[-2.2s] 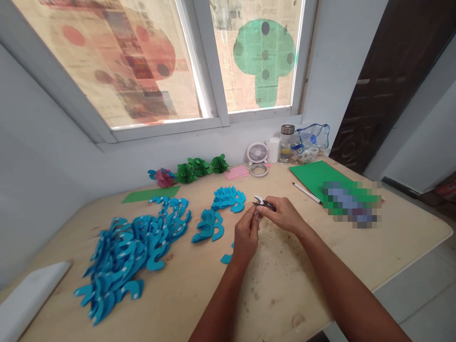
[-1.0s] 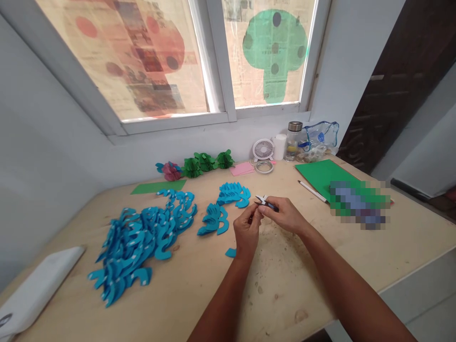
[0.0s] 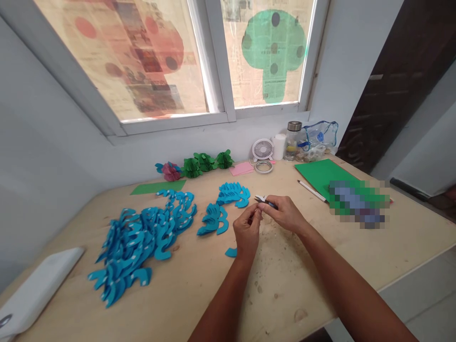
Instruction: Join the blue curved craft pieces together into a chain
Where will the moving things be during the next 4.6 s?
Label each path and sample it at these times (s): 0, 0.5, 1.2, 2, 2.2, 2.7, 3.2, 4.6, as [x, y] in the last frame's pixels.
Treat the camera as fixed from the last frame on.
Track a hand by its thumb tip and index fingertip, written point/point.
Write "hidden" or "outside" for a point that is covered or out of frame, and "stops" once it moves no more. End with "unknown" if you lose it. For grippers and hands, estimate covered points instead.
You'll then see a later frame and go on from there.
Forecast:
small scissors with blue-white handles: [266, 201] [276, 192] [273, 196] [261, 211] [260, 212] [261, 214] [261, 213] [262, 208]
thin roll of tape: [258, 214] [261, 206] [274, 217] stops
left hand: [260, 210]/[263, 210] [270, 216]/[272, 205] [260, 213]/[261, 208] [252, 210]/[254, 200] [253, 211]/[257, 205] [254, 212]/[258, 208] [252, 210]/[257, 210] [252, 210]/[247, 191]
right hand: [260, 206]/[271, 215] [267, 198]/[274, 203] [264, 201]/[273, 202] [259, 216]/[265, 213] [259, 217]/[265, 214] [260, 218]/[265, 215] [259, 218]/[266, 216] [262, 213]/[269, 212]

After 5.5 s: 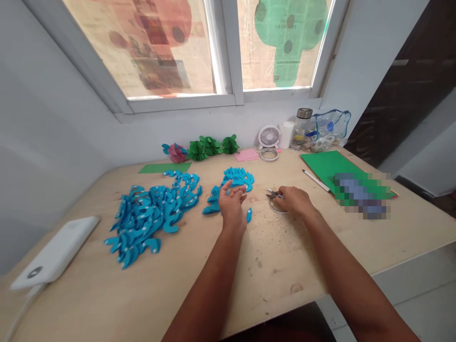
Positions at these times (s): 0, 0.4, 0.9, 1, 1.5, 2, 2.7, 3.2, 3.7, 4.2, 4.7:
small scissors with blue-white handles: [276, 195] [271, 196] [272, 204] stops
left hand: [243, 191]/[232, 182] [231, 204]/[223, 191] [239, 208]/[232, 197] [239, 208]/[233, 198] [236, 210]/[230, 196] [237, 222]/[240, 199] [239, 222]/[242, 199] [239, 222]/[241, 199] [238, 223]/[241, 198] [237, 218]/[235, 196] [244, 216]/[235, 197]
right hand: [276, 199]/[280, 199] [276, 190]/[276, 192] [252, 207]/[250, 208] [250, 208]/[248, 210] [251, 210]/[252, 212] [248, 210]/[251, 213] [250, 202]/[249, 205] [252, 201]/[250, 205] [244, 208]/[245, 211] [246, 206]/[246, 208] [250, 202]/[250, 204]

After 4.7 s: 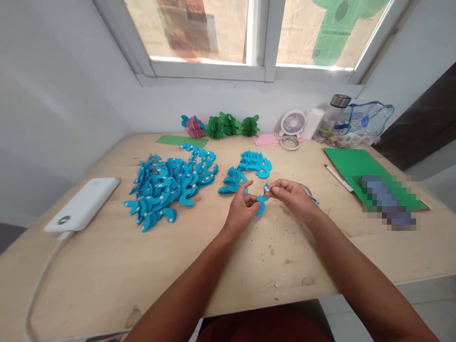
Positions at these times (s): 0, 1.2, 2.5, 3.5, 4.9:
blue curved paper piece: [261, 200] [258, 192] [260, 194] [260, 194] [276, 195]
left hand: [262, 203]/[254, 182] [257, 196]/[246, 179] [261, 196]/[248, 180] [261, 196]/[248, 179] [270, 203]/[269, 189]
right hand: [273, 189]/[271, 192] [264, 196]/[264, 198] [262, 196]/[264, 199] [261, 197]/[265, 202] [270, 189]/[268, 188]

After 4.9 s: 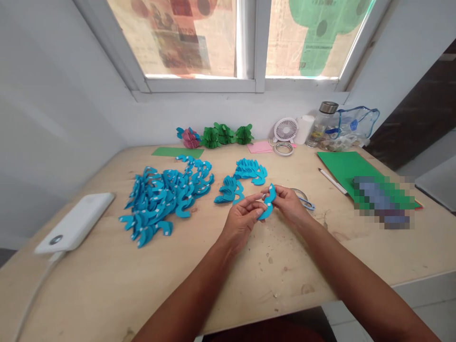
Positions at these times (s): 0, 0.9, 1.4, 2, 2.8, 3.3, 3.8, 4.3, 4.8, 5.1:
blue curved paper piece: [269, 202] [273, 204] [252, 193] [258, 196] [249, 192] [252, 193] [253, 193] stops
left hand: [265, 210]/[264, 196] [268, 213]/[261, 189] [253, 202]/[241, 185] [257, 204]/[247, 191] [252, 202]/[252, 196] [254, 203]/[258, 203] [255, 206]/[257, 207] [255, 201]/[257, 203] [258, 205]/[261, 208] [257, 207]/[262, 203]
right hand: [265, 196]/[264, 195] [266, 196]/[270, 197] [266, 195]/[266, 192] [263, 198]/[266, 182] [262, 196]/[261, 195] [259, 200]/[259, 201] [259, 202]/[260, 204] [265, 196]/[263, 187] [262, 203]/[255, 194] [264, 201]/[257, 193]

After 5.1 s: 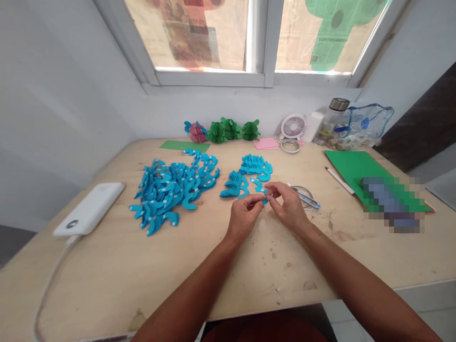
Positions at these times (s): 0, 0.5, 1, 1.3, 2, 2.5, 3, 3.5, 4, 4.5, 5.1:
left hand: [263, 203]/[268, 199] [265, 205]/[266, 198] [262, 202]/[256, 192] [264, 201]/[260, 196] [266, 200]/[262, 200] [267, 199]/[262, 199] [267, 200]/[262, 199] [267, 199]/[262, 199] [267, 198]/[262, 198] [262, 197]/[259, 199] [261, 198]/[258, 199]
right hand: [269, 198]/[263, 188] [268, 197]/[266, 188] [268, 195]/[269, 183] [267, 195]/[267, 184] [267, 195]/[268, 186] [266, 196]/[267, 187] [266, 196]/[267, 187] [266, 196]/[267, 188] [266, 197]/[265, 189] [266, 197]/[262, 189] [272, 191]/[271, 180]

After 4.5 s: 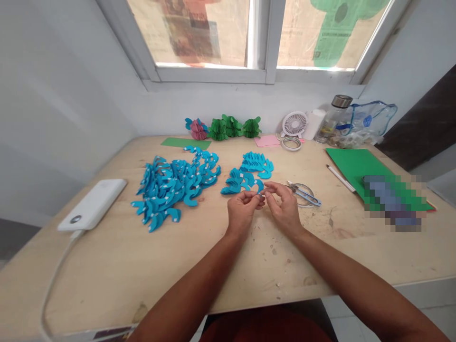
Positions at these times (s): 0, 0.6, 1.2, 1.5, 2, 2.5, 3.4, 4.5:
blue curved paper piece: [257, 185] [258, 186] [260, 188] [260, 189] [261, 188] [258, 193] [264, 201] [258, 207]
left hand: [263, 194]/[260, 196] [262, 195]/[259, 196] [266, 195]/[263, 198] [267, 197]/[265, 201] [266, 196]/[261, 194] [258, 190]/[253, 187] [267, 198]/[261, 188] [263, 195]/[259, 197]
right hand: [267, 194]/[263, 186] [273, 189]/[272, 177] [268, 192]/[269, 180] [267, 193]/[269, 180] [269, 192]/[271, 179] [264, 197]/[263, 181] [269, 194]/[268, 180] [265, 194]/[263, 194]

